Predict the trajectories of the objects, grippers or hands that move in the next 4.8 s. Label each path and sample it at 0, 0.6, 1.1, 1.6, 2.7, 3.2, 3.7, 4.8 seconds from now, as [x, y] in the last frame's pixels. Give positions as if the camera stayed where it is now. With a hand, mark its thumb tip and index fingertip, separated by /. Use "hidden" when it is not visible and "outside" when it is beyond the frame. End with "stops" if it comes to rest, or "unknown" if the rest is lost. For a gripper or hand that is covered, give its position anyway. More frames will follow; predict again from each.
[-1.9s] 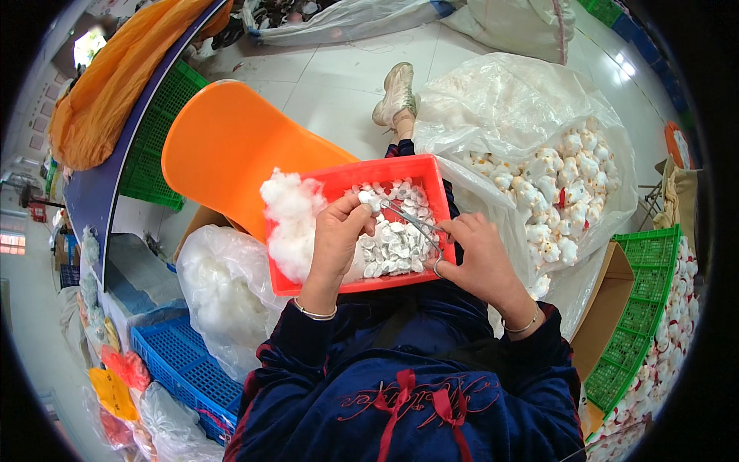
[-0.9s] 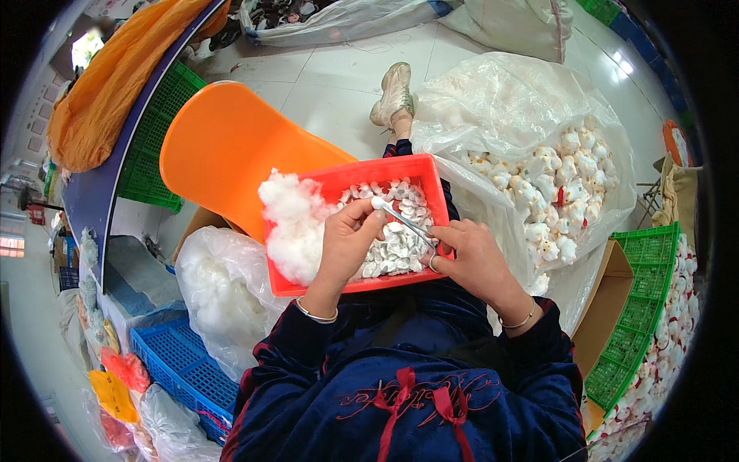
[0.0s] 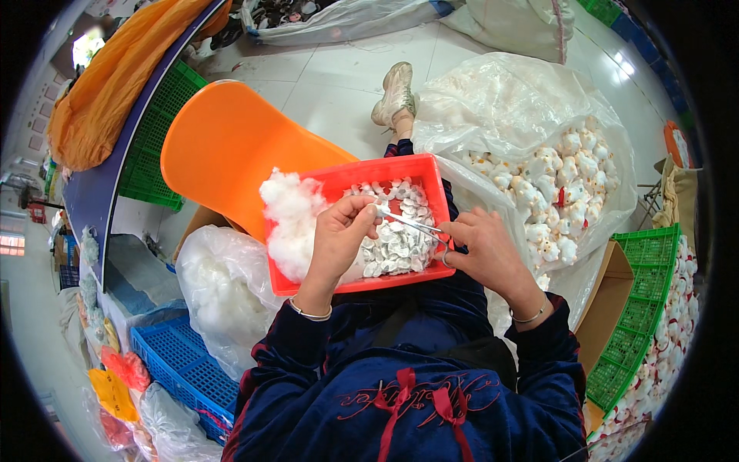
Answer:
metal forceps: [416, 225] [415, 226] [437, 234] [436, 193] [476, 189] [430, 204] [435, 196] [422, 216]
small white fabric piece: [379, 210] [381, 208] [371, 211] [406, 224] hidden hidden hidden hidden
left hand: [371, 208]/[377, 202] [378, 213]/[383, 205] [372, 211]/[380, 209] [388, 239]/[407, 223] [392, 235]/[393, 223] [389, 217]/[394, 225] [396, 237]/[402, 230] [383, 219]/[391, 217]
right hand: [445, 259]/[442, 232] [440, 257]/[440, 232] [438, 258]/[441, 244] [413, 225]/[414, 219] [460, 213]/[457, 208] [419, 232]/[420, 222] [412, 232]/[416, 223] [424, 248]/[428, 227]

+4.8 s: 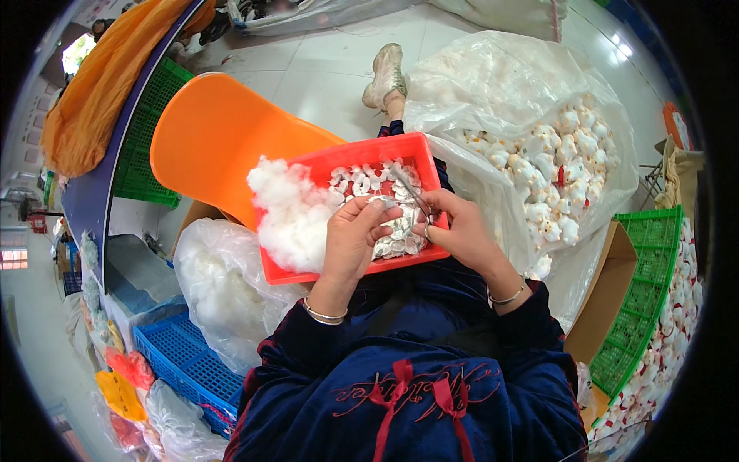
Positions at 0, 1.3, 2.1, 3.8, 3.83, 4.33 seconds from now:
metal forceps: [415, 196] [415, 222] [414, 225] [420, 246] [420, 246] [450, 238]
small white fabric piece: [381, 202] [375, 205] [375, 205] [382, 224] [381, 224] [420, 220]
left hand: [373, 201]/[382, 199] [364, 199]/[371, 199] [361, 198]/[372, 198] [383, 218]/[390, 213] [387, 224]/[394, 222] [346, 214]/[349, 205]
right hand: [417, 230]/[421, 208] [442, 253]/[439, 230] [436, 259]/[434, 237] [432, 277]/[436, 260] [432, 278]/[435, 261] [465, 276]/[467, 260]

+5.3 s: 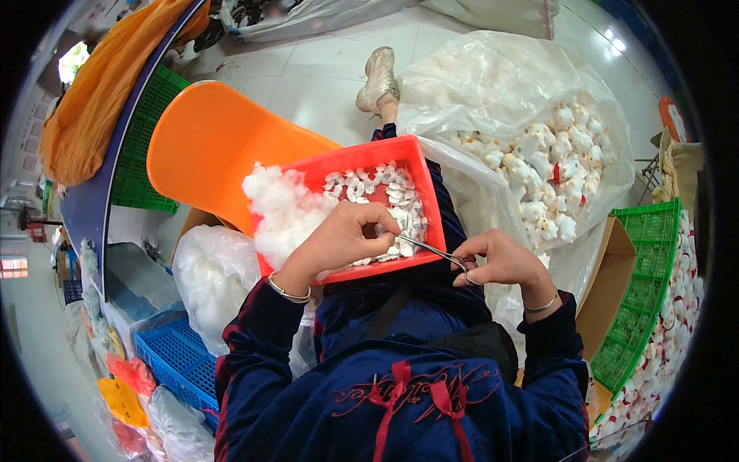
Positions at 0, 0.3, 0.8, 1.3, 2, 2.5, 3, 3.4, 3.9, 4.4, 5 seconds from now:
metal forceps: [436, 251] [450, 248] [444, 248] [446, 236] [423, 230] [420, 231] [420, 236] [414, 238] [421, 248] [428, 262] [426, 244]
small white fabric piece: [401, 236] [415, 231] [398, 229] [396, 209] [385, 205] [384, 205] [387, 213] [386, 215] [391, 230] [383, 244] [377, 218]
left hand: [386, 240]/[391, 237] [342, 218]/[349, 205] [381, 228]/[387, 226] [394, 207]/[391, 220] [376, 201]/[385, 202] [379, 203]/[388, 206] [380, 206]/[390, 207] [378, 216]/[379, 209] [384, 230]/[390, 211] [368, 236]/[368, 236] [376, 224]/[379, 220]
right hand: [460, 285]/[456, 271] [466, 284]/[465, 270] [467, 283]/[466, 272] [468, 264]/[471, 239] [444, 271]/[449, 249] [439, 273]/[448, 255] [432, 280]/[437, 253] [427, 287]/[430, 251] [439, 286]/[439, 267] [451, 296]/[449, 282] [448, 284]/[449, 271]

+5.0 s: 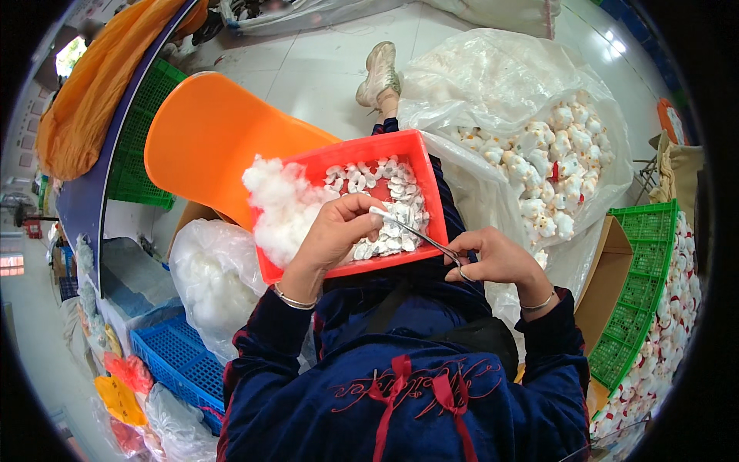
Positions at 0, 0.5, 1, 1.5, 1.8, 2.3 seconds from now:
metal forceps: [427, 239] [417, 230] [371, 220] [421, 226] [414, 226] [407, 226]
small white fabric piece: [379, 213] [367, 202] [316, 218] [327, 220] [314, 188] [324, 171]
clump of white stuffing: [286, 236] [286, 236] [316, 246] [324, 222] [338, 211] [346, 220]
left hand: [378, 218]/[381, 214] [363, 204]/[366, 195] [319, 221]/[316, 224] [328, 223]/[327, 224] [310, 186]/[317, 179] [316, 169]/[325, 183]
right hand: [449, 279]/[451, 266] [436, 271]/[437, 250] [396, 245]/[385, 210] [433, 253]/[419, 233] [423, 253]/[426, 236] [432, 271]/[429, 217]

